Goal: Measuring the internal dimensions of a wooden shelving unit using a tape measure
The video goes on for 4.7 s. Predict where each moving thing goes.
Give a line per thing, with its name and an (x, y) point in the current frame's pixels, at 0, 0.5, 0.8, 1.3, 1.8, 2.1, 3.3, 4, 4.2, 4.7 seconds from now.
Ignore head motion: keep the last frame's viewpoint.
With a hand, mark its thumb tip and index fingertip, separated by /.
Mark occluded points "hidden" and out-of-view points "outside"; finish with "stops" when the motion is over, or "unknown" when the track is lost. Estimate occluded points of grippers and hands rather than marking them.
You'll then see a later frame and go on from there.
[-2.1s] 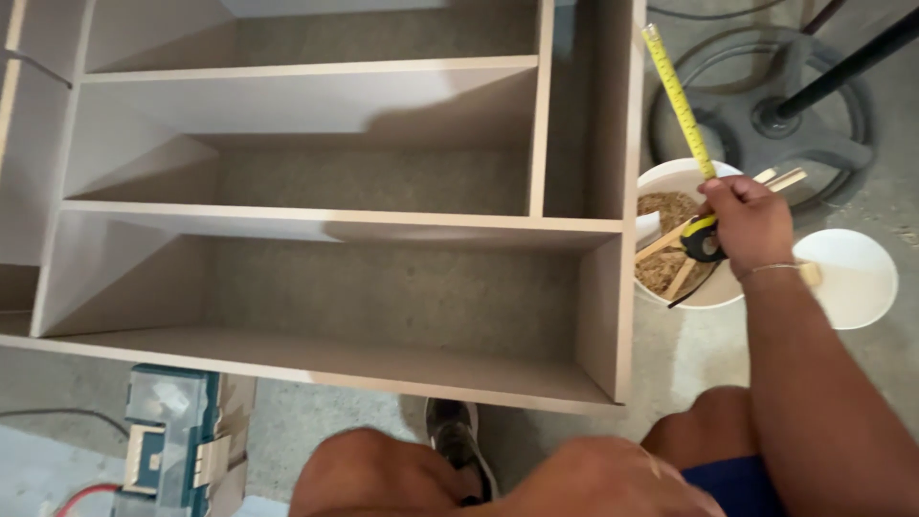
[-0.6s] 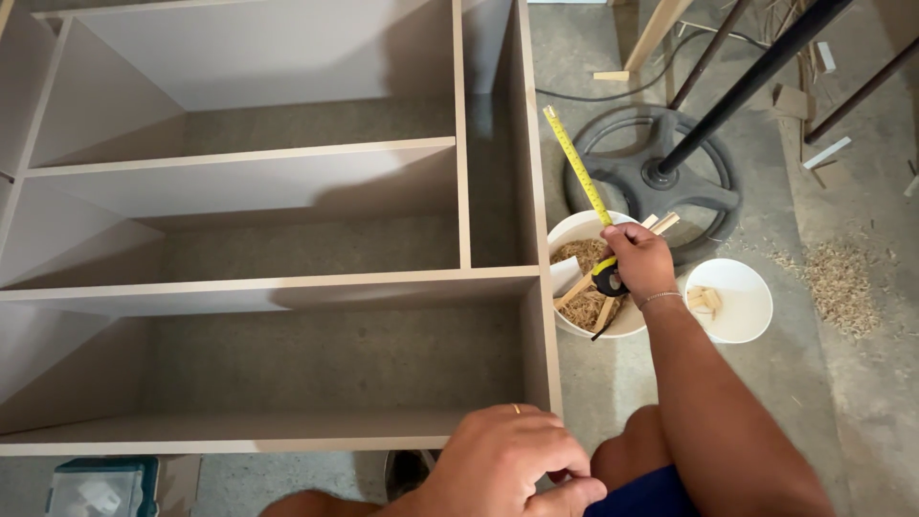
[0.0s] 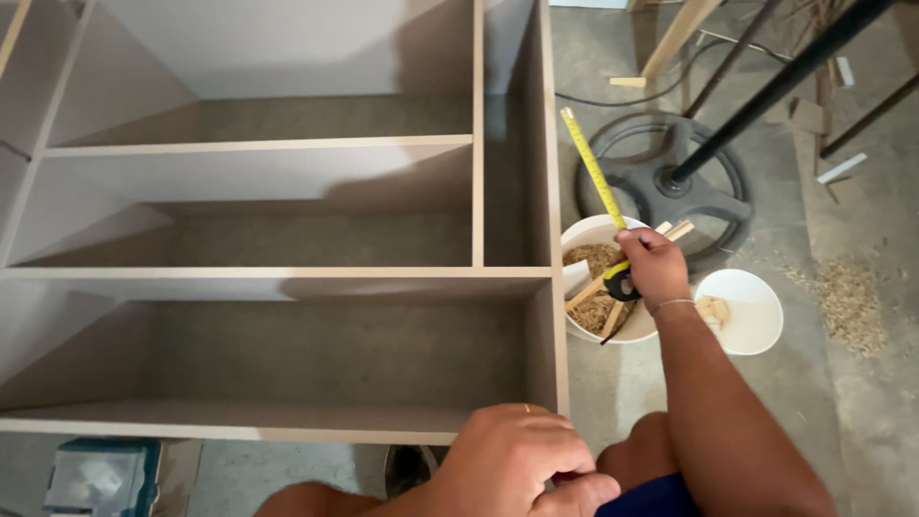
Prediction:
left hand: (617, 480)/(561, 482) (606, 481)/(557, 482) (590, 475)/(551, 479) (587, 473)/(546, 476) (589, 467)/(554, 471) (588, 465)/(556, 470) (593, 473)/(558, 477) stops

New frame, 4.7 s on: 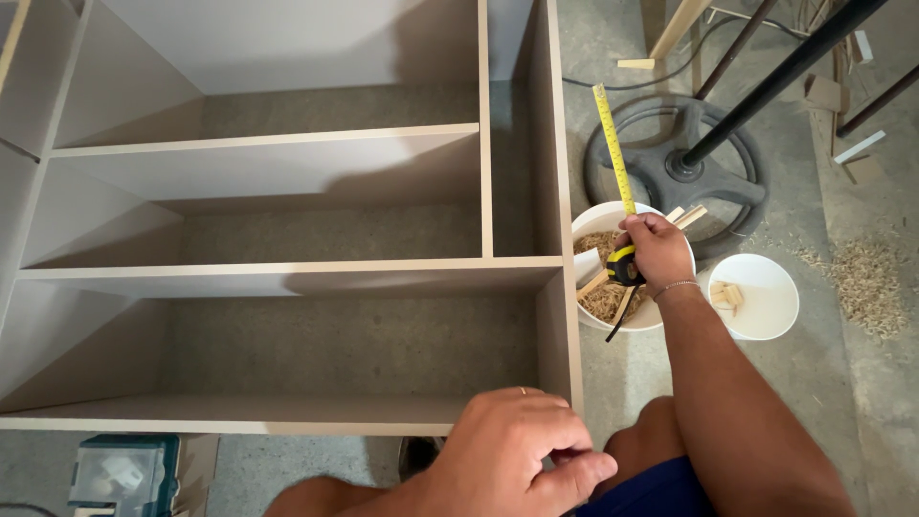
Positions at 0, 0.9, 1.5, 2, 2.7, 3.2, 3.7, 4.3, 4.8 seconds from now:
yellow and black tape measure: (623, 266) (627, 268) (627, 265) (622, 264) (582, 338) (596, 332) (636, 296) (640, 295) (646, 288)
left hand: (609, 463)/(575, 464) (612, 464)/(580, 470) (615, 462)/(574, 466) (615, 464)/(575, 469) (457, 271)/(457, 257) (437, 246)/(453, 250) (373, 215)/(401, 219) (391, 231)/(389, 253) (497, 387)/(525, 359)
right hand: (631, 220)/(620, 228) (634, 221)/(624, 229) (633, 220)/(623, 228) (628, 219)/(617, 228) (534, 300)/(532, 314) (547, 301)/(541, 308) (599, 267)/(600, 271) (606, 270)/(605, 270) (615, 260)/(616, 262)

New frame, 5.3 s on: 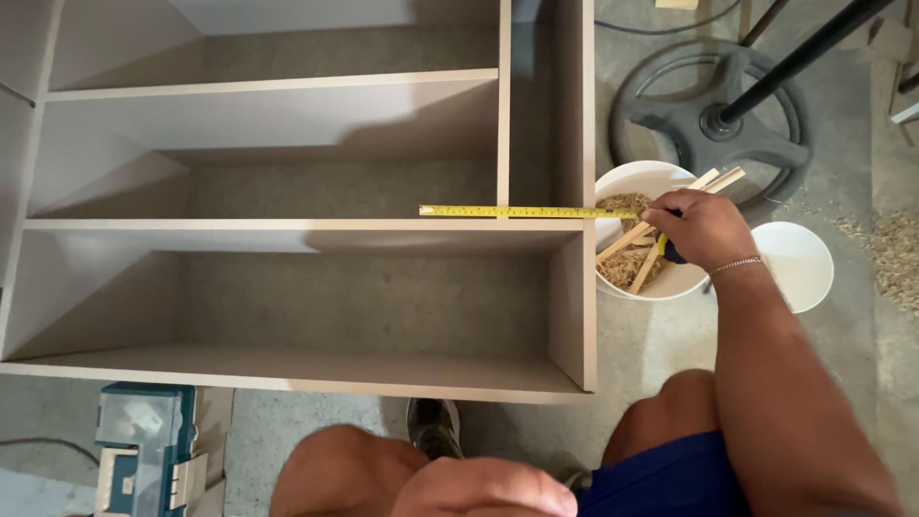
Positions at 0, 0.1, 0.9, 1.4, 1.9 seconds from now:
yellow and black tape measure: (672, 247) (671, 248) (664, 242) (599, 275) (539, 315)
left hand: (538, 504)/(571, 512) (541, 480)/(570, 494) (512, 287)/(521, 319) (521, 233)/(518, 236) (522, 241)/(531, 242)
right hand: (648, 213)/(648, 216) (648, 214)/(648, 215) (639, 209)/(642, 209) (569, 233)/(566, 235) (510, 264)/(495, 279)

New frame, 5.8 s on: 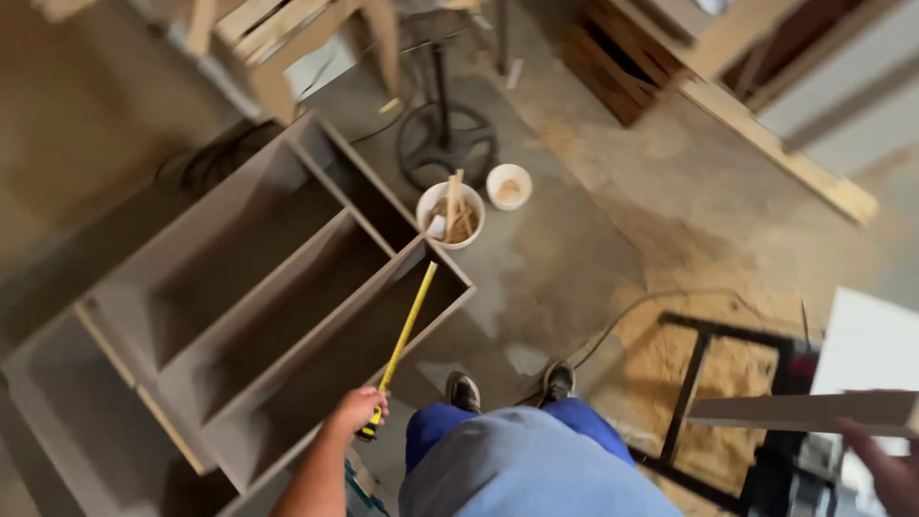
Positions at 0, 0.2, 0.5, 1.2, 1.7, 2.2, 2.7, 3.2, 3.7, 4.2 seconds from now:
yellow and black tape measure: (369, 422) (356, 415) (364, 412) (350, 377) (377, 318) (412, 274) (406, 261) (390, 250) (388, 259) (369, 285)
small wooden board: (811, 412) (663, 322) (545, 254) (458, 305) (466, 261) (439, 168) (413, 166) (413, 177) stops
left hand: (385, 396)/(386, 406) (366, 389)/(369, 398) (363, 381)/(372, 394) (344, 352)/(353, 361) (367, 303)/(377, 305) (399, 258)/(407, 260) (393, 250)/(403, 251) (376, 237)/(385, 239) (379, 241)/(386, 248) (368, 266)/(372, 274)
right hand: (822, 402)/(836, 381) (685, 330)/(704, 298) (565, 216)/(566, 211) (450, 265)/(433, 286) (459, 255)/(457, 265) (430, 177)/(430, 174) (422, 178)/(412, 185) (416, 184)/(417, 187) stops

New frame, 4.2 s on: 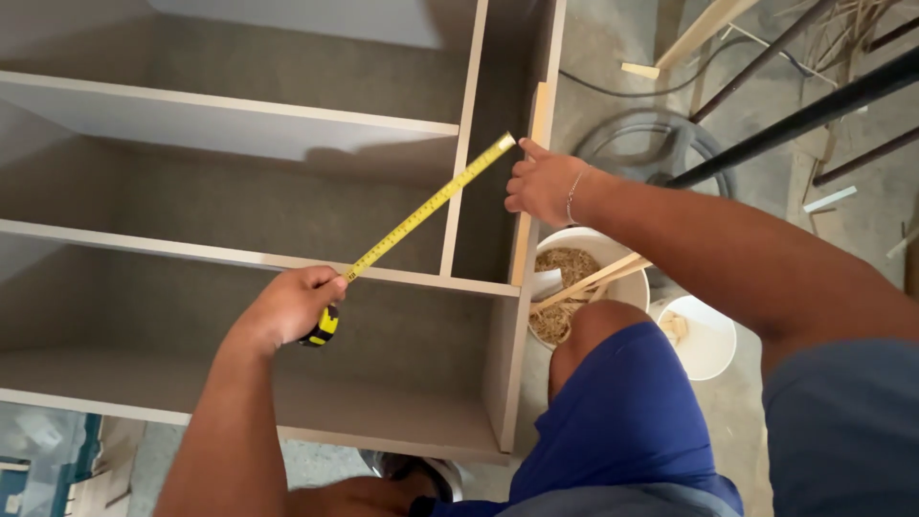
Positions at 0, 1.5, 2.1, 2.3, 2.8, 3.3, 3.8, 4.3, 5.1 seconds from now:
yellow and black tape measure: (320, 326) (268, 271) (267, 270) (272, 264) (288, 253) (302, 256) (307, 253) (312, 254) (346, 262)
left hand: (345, 288)/(343, 305) (322, 255)/(307, 262) (315, 254)/(303, 260) (322, 248)/(307, 256) (337, 230)/(308, 249) (346, 234)/(331, 244) (350, 238)/(333, 247) (352, 238)/(338, 245) (383, 245)/(371, 251)

